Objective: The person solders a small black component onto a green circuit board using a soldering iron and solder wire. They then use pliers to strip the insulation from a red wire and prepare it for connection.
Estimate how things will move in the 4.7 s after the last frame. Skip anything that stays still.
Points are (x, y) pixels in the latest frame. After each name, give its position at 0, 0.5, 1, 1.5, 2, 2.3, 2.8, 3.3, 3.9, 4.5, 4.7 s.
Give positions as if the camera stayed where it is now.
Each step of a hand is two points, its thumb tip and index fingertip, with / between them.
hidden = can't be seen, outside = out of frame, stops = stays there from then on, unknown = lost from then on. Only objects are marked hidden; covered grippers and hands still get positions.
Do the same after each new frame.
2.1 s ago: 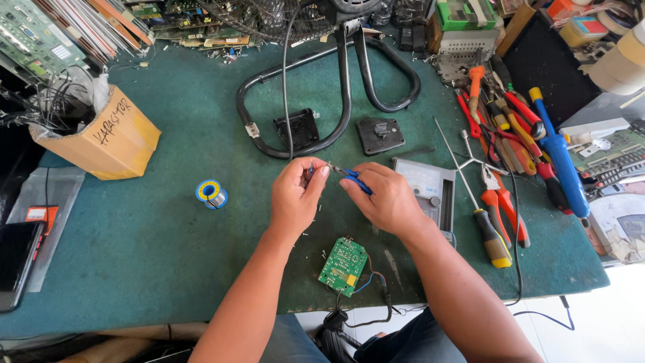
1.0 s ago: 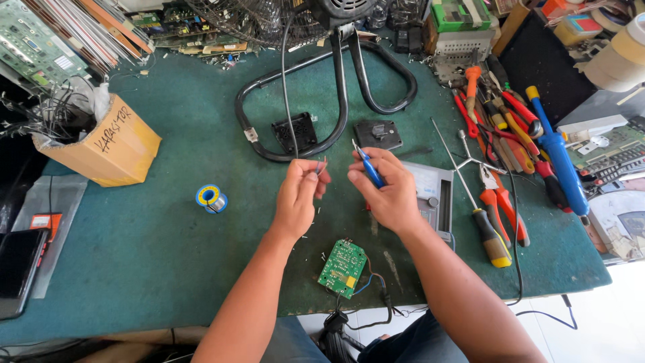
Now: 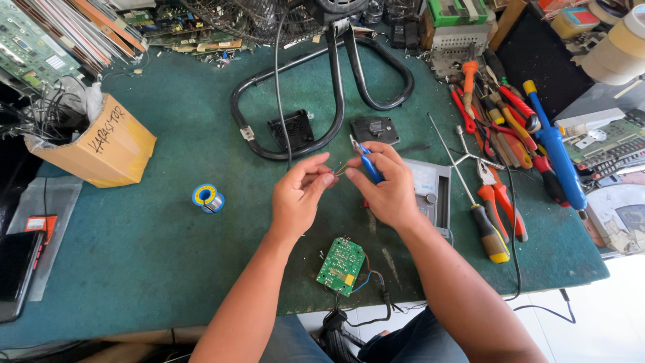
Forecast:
blue-handled cutting pliers: (367, 161) (346, 172) (346, 173) (361, 164) (365, 160) (347, 174) stops
left hand: (329, 175)/(327, 157) (332, 178)/(326, 158) (333, 178)/(320, 155) (329, 183)/(324, 169) (331, 173)/(329, 169) (316, 163)/(311, 156) (322, 168)/(317, 160) stops
right hand: (350, 169)/(353, 162) (342, 178)/(342, 171) (341, 179)/(345, 173) (348, 170)/(349, 165) (348, 165)/(350, 161) (339, 179)/(347, 179) (338, 178)/(349, 182) stops

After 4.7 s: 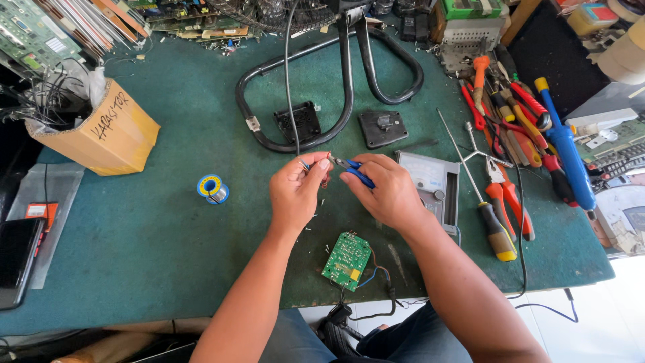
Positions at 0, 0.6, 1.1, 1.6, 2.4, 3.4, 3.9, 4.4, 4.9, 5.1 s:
blue-handled cutting pliers: (354, 169) (355, 173) (353, 169) (353, 172) (352, 175) (391, 147) (470, 134) (468, 159) stops
thin dark multimeter test leads: (460, 236) (460, 236) (460, 236) (460, 236) (460, 236) (460, 236) (460, 236) (460, 236) (466, 293) (453, 290)
left hand: (326, 162)/(325, 153) (327, 164)/(328, 155) (325, 163)/(326, 153) (324, 162)/(325, 152) (321, 162)/(325, 158) (332, 160)/(311, 168) (331, 163)/(340, 162) (335, 177)/(345, 175) (344, 186)/(341, 173) (334, 184)/(339, 167)
right hand: (346, 174)/(358, 178) (347, 174)/(361, 183) (347, 172)/(359, 179) (345, 173)/(358, 181) (342, 175)/(356, 186) (398, 133)/(390, 163) (459, 137)/(470, 142) (516, 205)/(508, 212) (425, 319)/(429, 310) (421, 322)/(420, 318)

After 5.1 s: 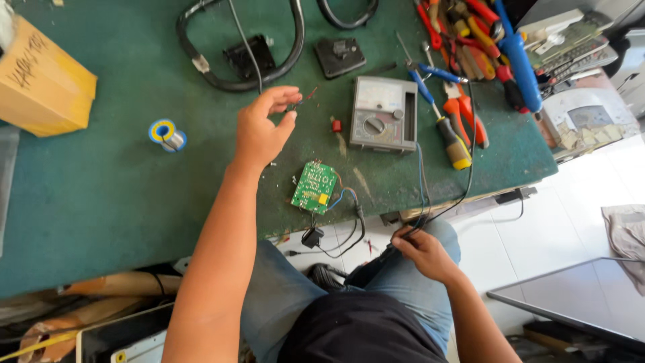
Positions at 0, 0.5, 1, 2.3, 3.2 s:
thin dark multimeter test leads: (423, 210) (443, 218) (469, 223) (450, 213) (422, 217)
left hand: (294, 112)/(296, 90) (286, 99)/(287, 90) (281, 97)/(283, 92) (444, 258)/(436, 237) (292, 299)/(297, 297)
right hand: (395, 240)/(395, 238) (436, 234)/(437, 227) (456, 244)/(453, 249) (443, 261)/(452, 248) (471, 281)/(467, 289)

